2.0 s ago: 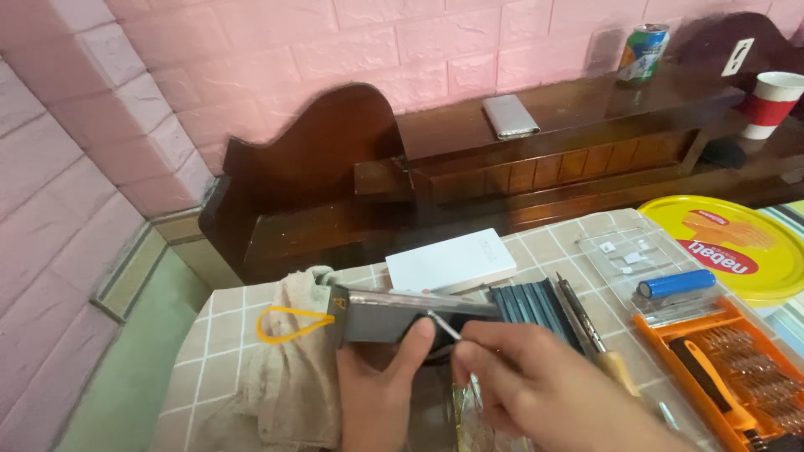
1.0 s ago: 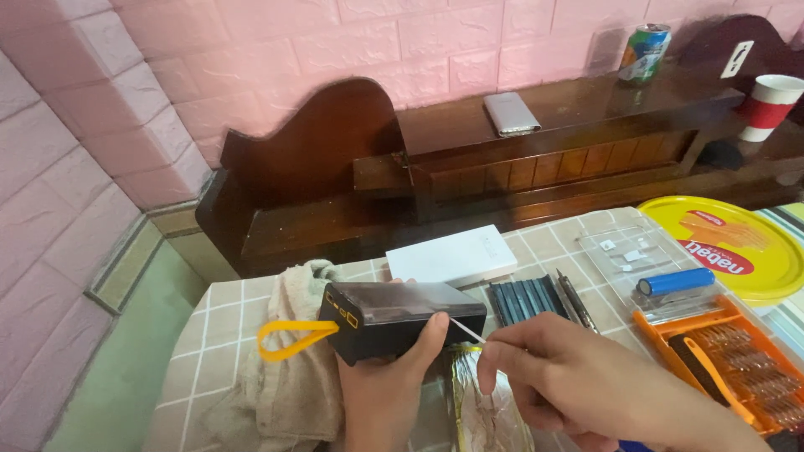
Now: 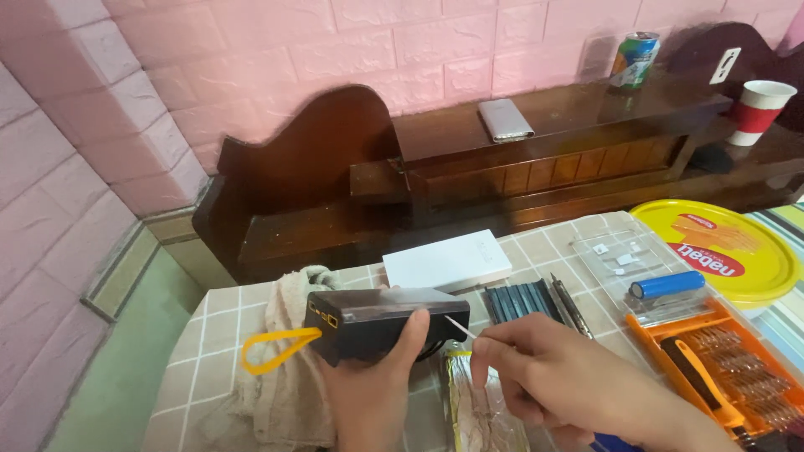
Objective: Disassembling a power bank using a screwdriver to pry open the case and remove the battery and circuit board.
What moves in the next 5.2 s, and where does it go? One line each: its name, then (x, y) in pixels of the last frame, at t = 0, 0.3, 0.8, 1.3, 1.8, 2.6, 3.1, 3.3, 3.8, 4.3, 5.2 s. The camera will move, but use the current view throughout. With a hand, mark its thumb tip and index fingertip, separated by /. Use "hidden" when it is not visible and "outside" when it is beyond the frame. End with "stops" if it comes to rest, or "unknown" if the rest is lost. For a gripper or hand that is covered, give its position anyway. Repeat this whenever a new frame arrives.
left hand: (418, 313)/(357, 297) (434, 322)/(370, 294) (452, 334)/(378, 297) (429, 318)/(364, 296) (422, 316)/(358, 302) (440, 331)/(396, 295) (465, 347)/(423, 299) (468, 349)/(427, 301) (470, 349)/(426, 304) (475, 349)/(429, 298) (446, 333)/(420, 298)
right hand: (474, 340)/(480, 393) (480, 338)/(485, 391) (491, 350)/(500, 395) (487, 332)/(493, 379) (484, 327)/(492, 373) (470, 334)/(491, 382) (462, 351)/(487, 397) (457, 353)/(481, 406) (461, 356)/(489, 410) (460, 359)/(485, 415) (469, 312)/(467, 364)

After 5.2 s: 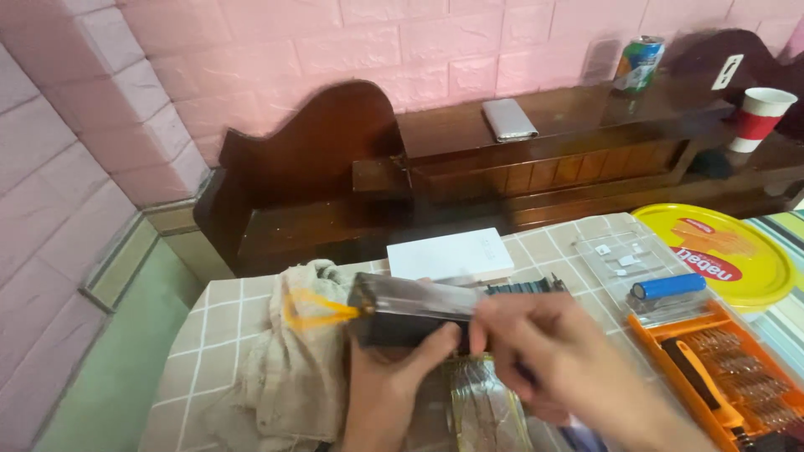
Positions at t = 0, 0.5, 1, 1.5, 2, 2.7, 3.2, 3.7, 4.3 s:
left hand: (453, 328)/(427, 293) (413, 309)/(373, 285) (437, 309)/(425, 299) (456, 318)/(432, 300) (451, 314)/(429, 297) (421, 306)/(374, 291) (450, 312)/(414, 287) (433, 301)/(398, 279) (423, 304)/(379, 281)
right hand: (477, 308)/(474, 359) (473, 340)/(464, 383) (478, 338)/(472, 383) (489, 345)/(484, 393) (480, 337)/(478, 376) (465, 325)/(512, 384) (471, 337)/(545, 385) (463, 324)/(513, 376) (472, 324)/(527, 373)

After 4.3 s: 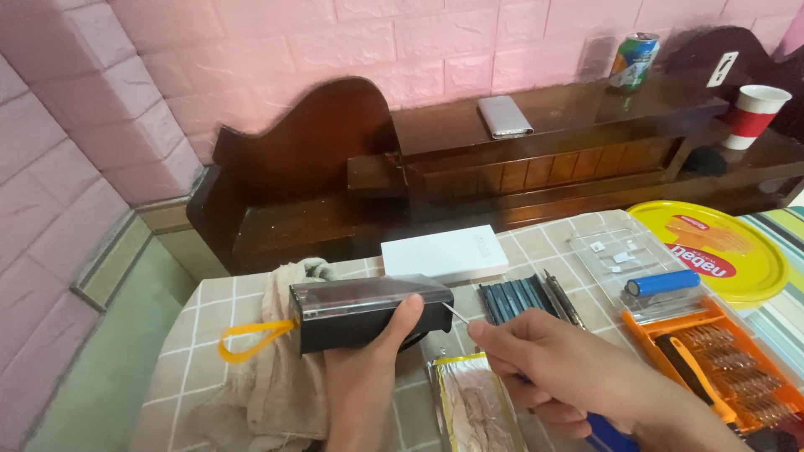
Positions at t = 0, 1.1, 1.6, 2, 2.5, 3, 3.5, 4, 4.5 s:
left hand: (415, 300)/(372, 277) (411, 300)/(367, 279) (408, 293)/(364, 272) (407, 292)/(371, 269) (386, 305)/(362, 281) (361, 314)/(361, 295) (368, 319)/(363, 295) (326, 317)/(378, 294) (268, 322)/(364, 280)
right hand: (464, 320)/(519, 369) (469, 326)/(543, 363) (468, 329)/(540, 370) (470, 333)/(536, 378) (471, 348)/(532, 406) (454, 369)/(527, 430) (456, 374)/(527, 435) (452, 382)/(506, 429) (417, 374)/(463, 423)

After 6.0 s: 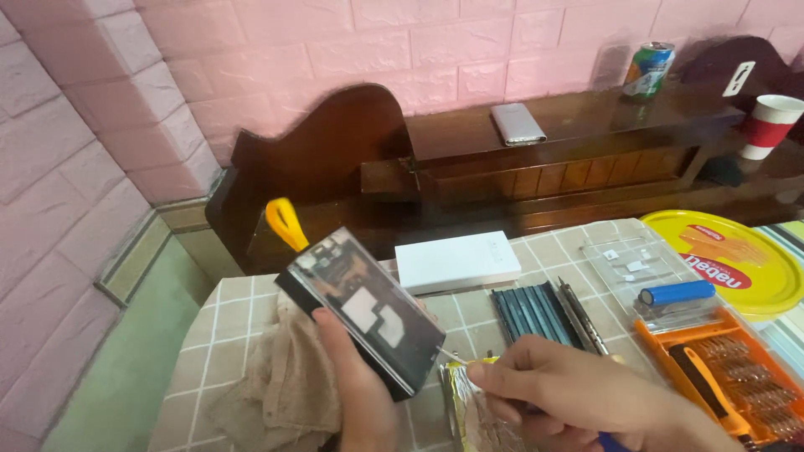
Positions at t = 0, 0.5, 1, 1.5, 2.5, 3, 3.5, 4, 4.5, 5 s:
left hand: (320, 318)/(381, 280) (338, 328)/(334, 289) (335, 292)/(431, 289) (361, 287)/(453, 303) (373, 281)/(448, 292) (345, 291)/(413, 282) (322, 292)/(404, 278) (318, 298)/(397, 275) (328, 297)/(404, 279) (331, 296)/(403, 276)
right hand: (462, 364)/(516, 417) (441, 358)/(490, 413) (474, 360)/(530, 421) (468, 377)/(538, 439) (485, 381)/(553, 425) (495, 347)/(545, 398) (482, 365)/(538, 421) (479, 367)/(539, 422) (484, 367)/(542, 422) (485, 370)/(547, 424)

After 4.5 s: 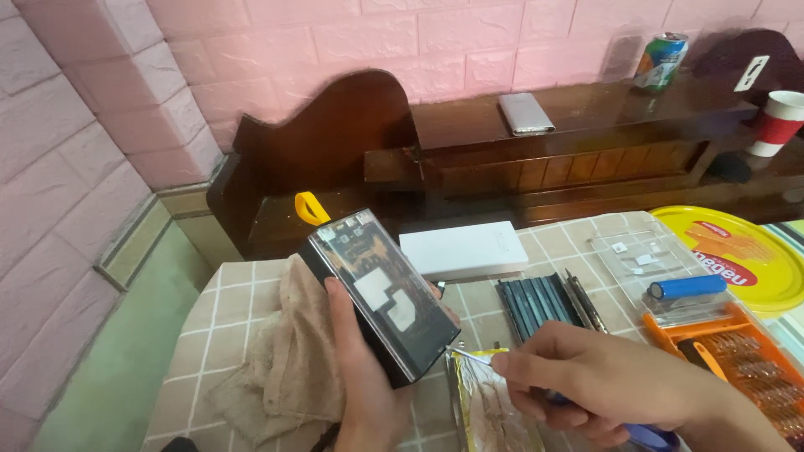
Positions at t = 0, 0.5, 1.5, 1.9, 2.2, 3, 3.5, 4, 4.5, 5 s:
left hand: (331, 283)/(408, 268) (334, 283)/(407, 265) (328, 302)/(409, 280) (336, 297)/(397, 268) (444, 305)/(420, 280) (449, 307)/(412, 284) (471, 318)/(438, 281) (462, 307)/(445, 288) (460, 304)/(445, 290) (451, 302)/(419, 273)
right hand: (489, 358)/(547, 414) (490, 361)/(552, 416) (474, 340)/(518, 393) (483, 328)/(543, 376) (519, 284)/(566, 334) (495, 323)/(540, 369) (497, 325)/(548, 372) (499, 315)/(543, 359) (485, 317)/(519, 367) (465, 322)/(492, 369)

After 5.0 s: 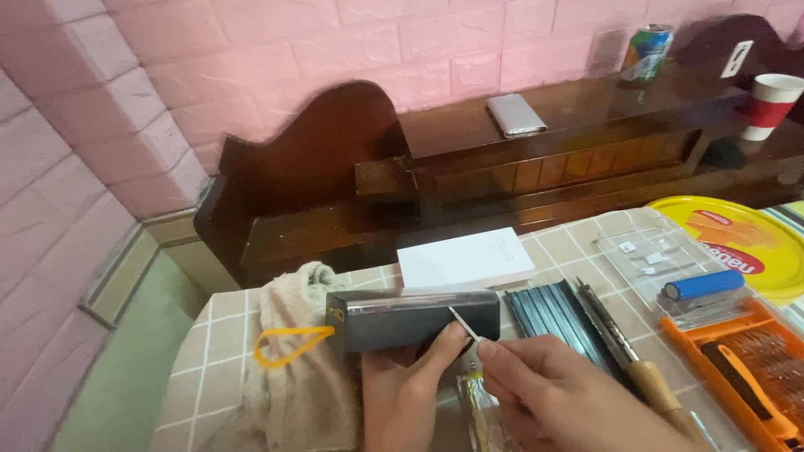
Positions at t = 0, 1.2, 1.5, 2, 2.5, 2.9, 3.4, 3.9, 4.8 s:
left hand: (458, 323)/(421, 293) (454, 325)/(423, 295) (425, 328)/(392, 295) (359, 326)/(346, 301) (364, 322)/(343, 297) (376, 332)/(325, 308) (380, 327)/(334, 310) (406, 336)/(351, 320) (380, 323)/(357, 294)
right hand: (475, 342)/(508, 393) (485, 344)/(551, 407) (488, 358)/(522, 422) (484, 371)/(448, 366) (488, 397)/(436, 349) (509, 381)/(461, 343) (518, 391)/(458, 338) (513, 372)/(449, 330) (502, 388)/(439, 327)

